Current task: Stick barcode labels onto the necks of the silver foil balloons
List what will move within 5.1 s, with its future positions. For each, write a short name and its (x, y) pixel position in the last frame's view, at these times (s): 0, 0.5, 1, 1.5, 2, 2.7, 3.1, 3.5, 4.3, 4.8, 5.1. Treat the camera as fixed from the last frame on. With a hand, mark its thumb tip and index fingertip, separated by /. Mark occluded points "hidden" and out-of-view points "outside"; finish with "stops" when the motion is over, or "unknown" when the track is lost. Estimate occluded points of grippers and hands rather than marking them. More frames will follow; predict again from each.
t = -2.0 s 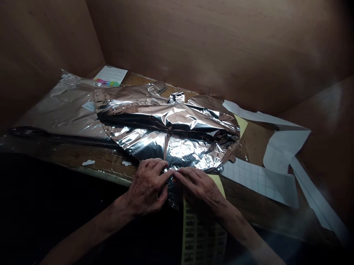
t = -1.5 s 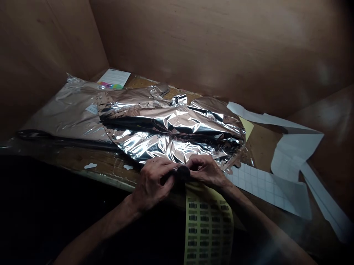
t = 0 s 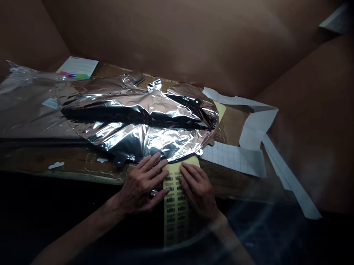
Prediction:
silver foil balloon: (141, 139) (141, 139) (141, 139) (141, 139) (141, 139) (141, 139) (145, 136) (143, 134) (142, 131) (148, 108) (142, 108)
small barcode label: (169, 177) (169, 177) (169, 177) (170, 174) (152, 162) (151, 162) hidden hidden hidden hidden hidden
left hand: (165, 189)/(169, 174) (164, 187)/(167, 170) (165, 188)/(167, 169) (164, 192)/(165, 172) (149, 180)/(151, 168) (146, 183)/(156, 171) (147, 164)/(153, 160) (146, 160)/(152, 157) (144, 172)/(153, 168) (137, 185)/(154, 171) (154, 183)/(164, 173)
right hand: (185, 181)/(180, 170) (172, 177)/(168, 174) (172, 172)/(171, 176) (175, 170)/(176, 169) (157, 158)/(158, 153) (166, 166)/(157, 161) (161, 157)/(161, 160) (158, 155)/(160, 159) (146, 123)/(155, 131) (161, 87)/(165, 90) (196, 150)/(191, 145)

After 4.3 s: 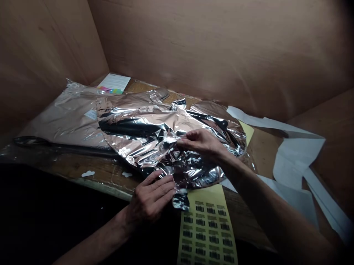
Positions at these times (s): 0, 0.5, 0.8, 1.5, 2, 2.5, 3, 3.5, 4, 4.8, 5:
silver foil balloon: (170, 151) (172, 124) stops
small barcode label: (221, 211) (221, 211) (221, 211) (221, 211) (221, 211) (220, 206) (177, 184) (177, 184) hidden hidden hidden
left hand: (169, 197)/(178, 194) (159, 209)/(178, 196) (177, 210)/(189, 201) (201, 218)/(205, 199) (200, 218)/(206, 200) (190, 217)/(196, 205) (164, 197)/(169, 187) (164, 199)/(175, 185) (166, 196)/(177, 182) (172, 183)/(178, 181) (170, 186)/(177, 182)
right hand: (176, 145)/(181, 151) (188, 105)/(191, 108) (228, 181)/(222, 174) (231, 216)/(227, 212) (228, 211)/(225, 210) (225, 201)/(221, 202) (180, 179)/(181, 178) (191, 181)/(190, 178) (188, 187)/(182, 186) (183, 177)/(188, 179) (187, 170)/(186, 173)

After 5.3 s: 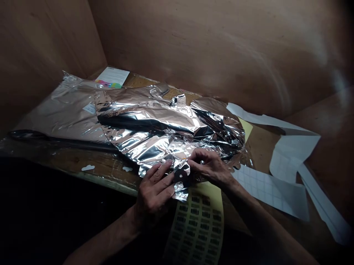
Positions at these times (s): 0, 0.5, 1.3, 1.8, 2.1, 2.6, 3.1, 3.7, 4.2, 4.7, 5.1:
silver foil balloon: (169, 149) (170, 149) (170, 147) (173, 118) (171, 120) stops
small barcode label: (206, 201) (206, 201) (206, 201) (206, 201) (206, 201) (206, 201) (206, 201) (207, 202) (188, 182) (177, 179) (178, 180)
left hand: (174, 192)/(182, 184) (178, 206)/(185, 188) (180, 189)/(186, 187) (177, 204)/(184, 194) (191, 206)/(196, 203) (193, 212)/(199, 200) (192, 211)/(199, 199) (192, 211)/(199, 198) (167, 192)/(172, 181) (166, 192)/(171, 178) (165, 195)/(177, 181)
right hand: (184, 161)/(190, 167) (189, 153)/(191, 158) (191, 142)/(197, 148) (201, 108)/(201, 100) (221, 208)/(213, 193) (218, 208)/(212, 202) (216, 205)/(211, 200) (218, 200)/(217, 205) (193, 180)/(193, 183) (180, 171)/(181, 175) (192, 181)/(187, 176)

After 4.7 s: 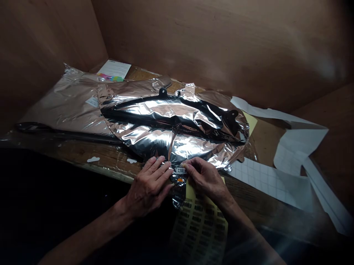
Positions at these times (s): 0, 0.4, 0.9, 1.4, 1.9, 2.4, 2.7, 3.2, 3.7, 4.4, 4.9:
silver foil balloon: (173, 144) (173, 144) (175, 144) (176, 128) (174, 114) stops
small barcode label: (203, 192) (203, 192) (203, 192) (203, 192) (203, 192) (203, 192) (203, 192) (204, 195) (215, 189) (182, 164) (180, 168)
left hand: (170, 183)/(175, 169) (169, 186)/(180, 172) (174, 172)/(182, 168) (181, 205)/(186, 181) (187, 202)/(193, 186) (188, 200)/(195, 186) (188, 199)/(195, 186) (188, 198)/(195, 186) (191, 202)/(197, 185) (172, 167)/(176, 163) (167, 169)/(181, 164)
right hand: (184, 163)/(184, 167) (196, 172)/(191, 167) (187, 167)/(190, 170) (194, 112)/(201, 126) (219, 184)/(215, 172) (212, 198)/(205, 191) (210, 190)/(206, 191) (210, 192)/(209, 195) (219, 189)/(219, 184) (184, 166)/(187, 164) (183, 164)/(185, 162)

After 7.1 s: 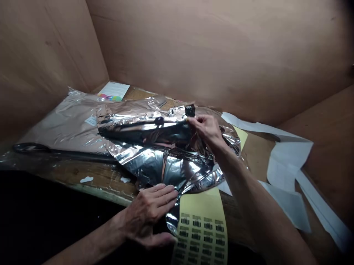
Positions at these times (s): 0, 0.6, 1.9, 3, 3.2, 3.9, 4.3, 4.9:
small barcode label: (219, 225) (219, 225) (219, 225) (218, 203) (228, 205) (174, 184) (172, 187) (174, 189)
left hand: (176, 239)/(180, 203) (195, 206)/(199, 194) (196, 215)/(199, 200) (197, 215)/(199, 200) (196, 216)/(199, 200) (164, 197)/(168, 187) (163, 198)/(168, 186) (163, 202)/(173, 188)

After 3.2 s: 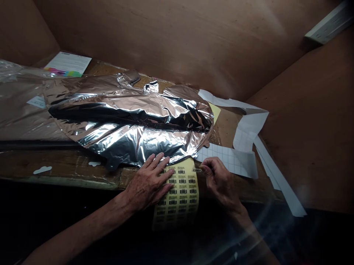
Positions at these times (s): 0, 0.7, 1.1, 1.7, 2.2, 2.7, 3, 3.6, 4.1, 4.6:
silver foil balloon: (134, 143) (134, 143) (134, 143) (134, 143) (138, 138) (135, 136) (134, 136) (137, 106) (133, 111) (133, 111)
small barcode label: (197, 169) (147, 159) (145, 162) (148, 164) hidden hidden hidden hidden hidden hidden
left hand: (171, 184)/(174, 171) (139, 174)/(143, 163) (138, 174)/(143, 163) (138, 178)/(148, 164) (143, 163)/(149, 159) (143, 162)/(147, 153) (142, 161)/(146, 160) (141, 195)/(149, 179) (160, 192)/(167, 178) (160, 191)/(167, 177)
right hand: (202, 165)/(201, 169) (150, 158)/(154, 157) (148, 157)/(151, 158) (160, 171)/(153, 163) (155, 158)/(156, 160) (150, 156)/(158, 156) (151, 149)/(159, 151) (166, 88)/(165, 88) (187, 186)/(182, 174) (187, 171)/(183, 169)

